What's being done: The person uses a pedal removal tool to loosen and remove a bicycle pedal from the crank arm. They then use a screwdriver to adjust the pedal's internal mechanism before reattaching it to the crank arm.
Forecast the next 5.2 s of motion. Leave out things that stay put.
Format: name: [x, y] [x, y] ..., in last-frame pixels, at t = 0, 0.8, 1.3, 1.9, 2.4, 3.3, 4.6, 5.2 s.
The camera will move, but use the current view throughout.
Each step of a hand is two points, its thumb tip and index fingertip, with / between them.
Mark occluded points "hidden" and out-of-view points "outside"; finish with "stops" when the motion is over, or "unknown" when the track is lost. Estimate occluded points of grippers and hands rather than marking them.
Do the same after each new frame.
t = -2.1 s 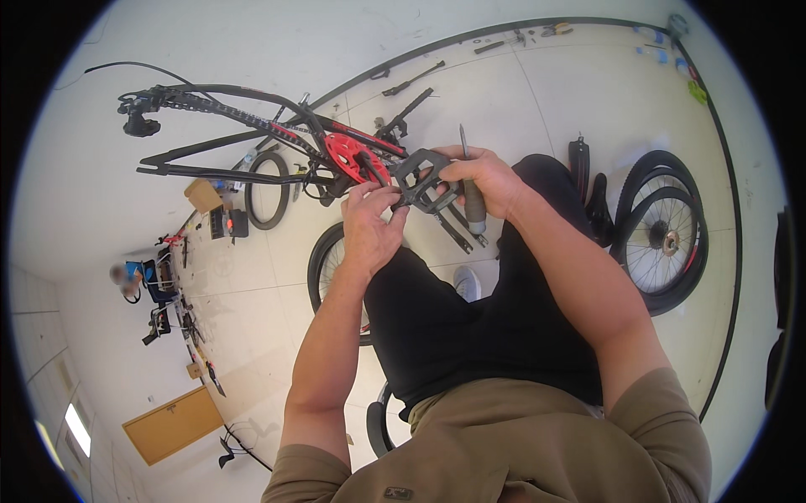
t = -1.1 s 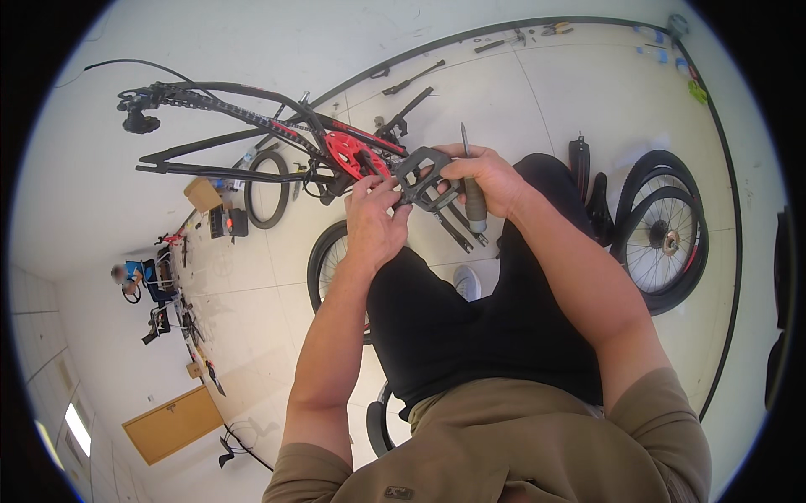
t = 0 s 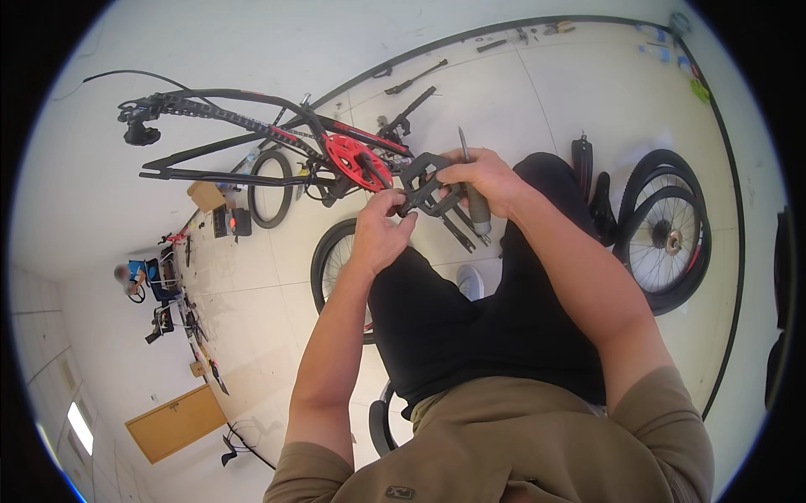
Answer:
black bicycle pedal: [431, 184] [430, 181] [427, 179] [428, 179] [428, 178] [429, 178] [450, 166] [444, 169]
gray-handled screwdriver: [475, 197] [476, 195] [473, 192] [474, 193] [475, 192] [476, 191] [499, 204] [501, 210]
left hand: [415, 216]/[405, 203] [413, 209]/[403, 199] [407, 210]/[401, 197] [406, 211]/[401, 197] [409, 215]/[400, 197] [405, 209]/[394, 191] [422, 197]/[418, 199] [418, 188]/[414, 201]
right hand: [441, 174]/[437, 167] [445, 174]/[435, 162] [445, 174]/[431, 158] [445, 174]/[432, 158] [446, 174]/[434, 158] [447, 172]/[433, 154] [478, 183]/[472, 163] [467, 160]/[474, 162]

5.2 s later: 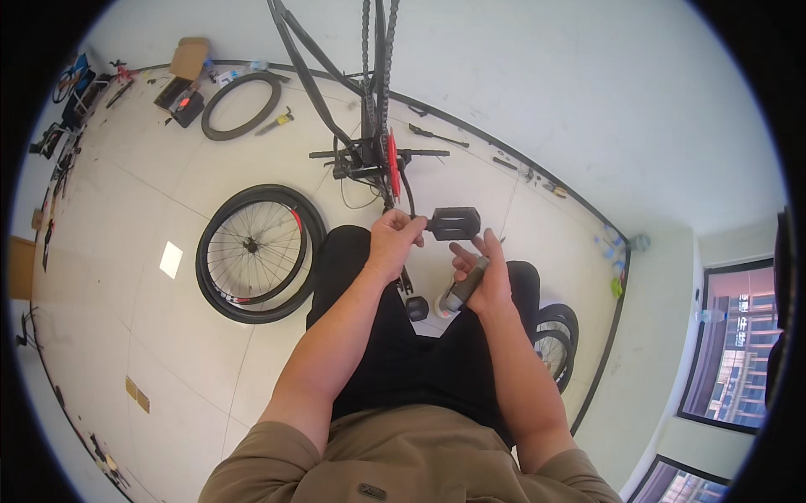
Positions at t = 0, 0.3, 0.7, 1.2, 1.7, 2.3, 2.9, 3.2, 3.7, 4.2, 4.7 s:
black bicycle pedal: [455, 224] [453, 222] [469, 223] [504, 236] [477, 234] [471, 230] [480, 232] [478, 230] [477, 230] [475, 230] [470, 231]
gray-handled screwdriver: [471, 279] [466, 250] [479, 251] [504, 276] [475, 270] stops
black and red bicycle frame: [368, 126] [356, 131] [362, 127] [426, 123] [414, 109] [407, 104] [427, 118] [414, 123] [401, 130] [401, 129] [389, 132]
left hand: [423, 220]/[411, 227] [412, 217]/[399, 219] [299, 74]/[290, 76] [406, 40]/[384, 35] [393, 38]/[370, 31] [384, 38]/[363, 32] [421, 55]/[405, 46] [395, 73]/[394, 62] [375, 77]/[374, 68] [379, 74]/[373, 65] [381, 119]/[372, 116]
right hand: [485, 232]/[470, 235] [447, 206]/[457, 220] [470, 204]/[472, 224] [507, 235]/[506, 241] [481, 235]/[478, 240] [477, 231]/[473, 237] [485, 233]/[482, 240] [483, 230]/[481, 238] [479, 232]/[479, 239] [477, 234]/[476, 237] [473, 241]/[471, 236]

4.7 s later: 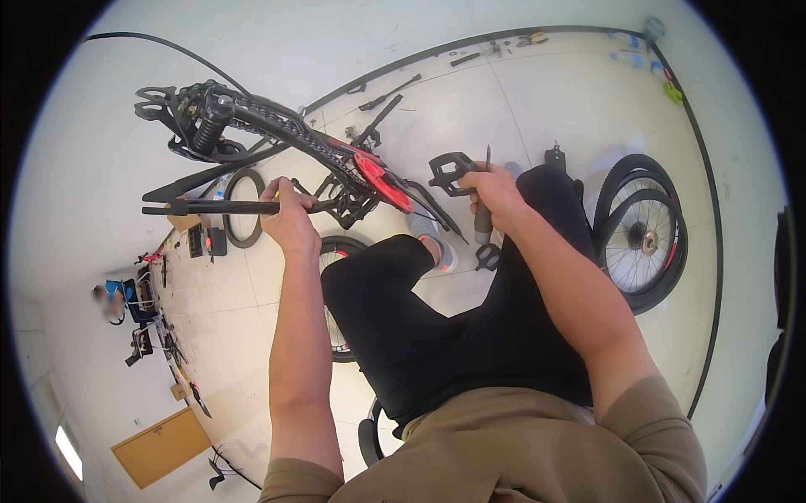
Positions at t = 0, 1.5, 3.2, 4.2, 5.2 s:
black bicycle pedal: [453, 174] [448, 214] [422, 189] [417, 181] [407, 183]
gray-handled screwdriver: [484, 207] [475, 236] [455, 222] [449, 220] [448, 214]
black and red bicycle frame: [317, 161] [300, 182] [290, 184] [275, 191] [273, 188]
left hand: [284, 180]/[282, 180] [275, 203]/[278, 196] [291, 203]/[286, 203] [334, 204]/[318, 206] [344, 211]/[332, 193]
right hand: [462, 182]/[462, 175] [452, 202]/[452, 213] [436, 179]/[431, 189] [431, 176]/[430, 180] [427, 177]/[415, 179]

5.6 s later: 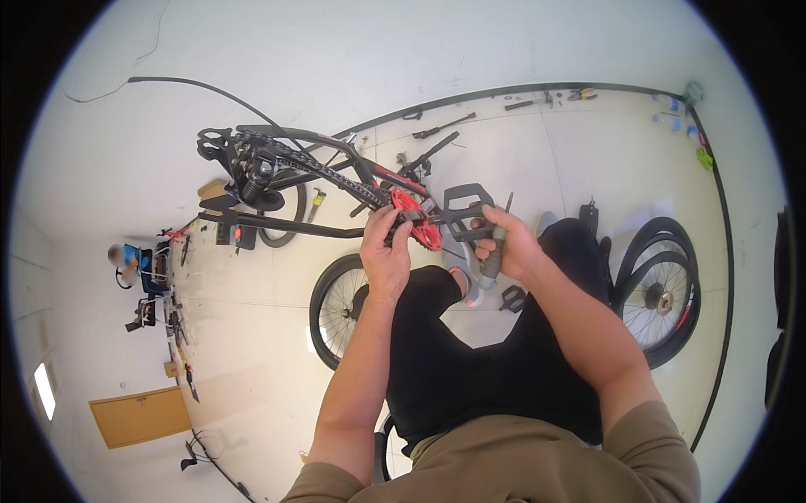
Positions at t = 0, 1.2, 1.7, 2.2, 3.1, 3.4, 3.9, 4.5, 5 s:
black bicycle pedal: [467, 211] [434, 199] [438, 198] [440, 196] [446, 197] [446, 198] [449, 191] [451, 187] [443, 187]
gray-handled screwdriver: [496, 246] [485, 217] [486, 210] [490, 212] [499, 205] [497, 206] [497, 208] [503, 205] [500, 202]
black and red bicycle frame: [343, 189] [364, 177] [374, 163] stops
left hand: [408, 226]/[400, 210] [403, 236]/[397, 219] [406, 235]/[400, 219] [409, 233]/[400, 212] [418, 228]/[411, 209] [422, 227]/[414, 210] [421, 226]/[414, 210] [422, 219]/[417, 206] [422, 219]/[411, 200]
right hand: [486, 206]/[477, 211] [460, 191]/[451, 194] [467, 170]/[450, 192] [473, 169]/[448, 161] [474, 189]/[459, 166] [473, 185]/[459, 171] [477, 166]/[457, 173] [486, 177]/[459, 158] [472, 171]/[468, 171]

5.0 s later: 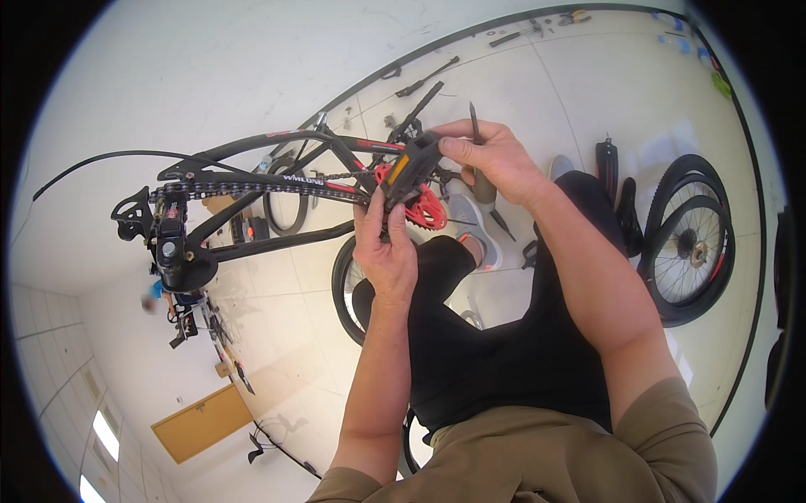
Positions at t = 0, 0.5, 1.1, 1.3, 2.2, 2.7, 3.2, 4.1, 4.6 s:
right hand: [437, 145]/[437, 141] [439, 139]/[455, 153] [440, 140]/[452, 153] [435, 158]/[436, 157] [436, 163]/[430, 158] [439, 159]/[430, 158] [439, 161]/[432, 156] [438, 155]/[426, 147] [440, 143]/[429, 154]

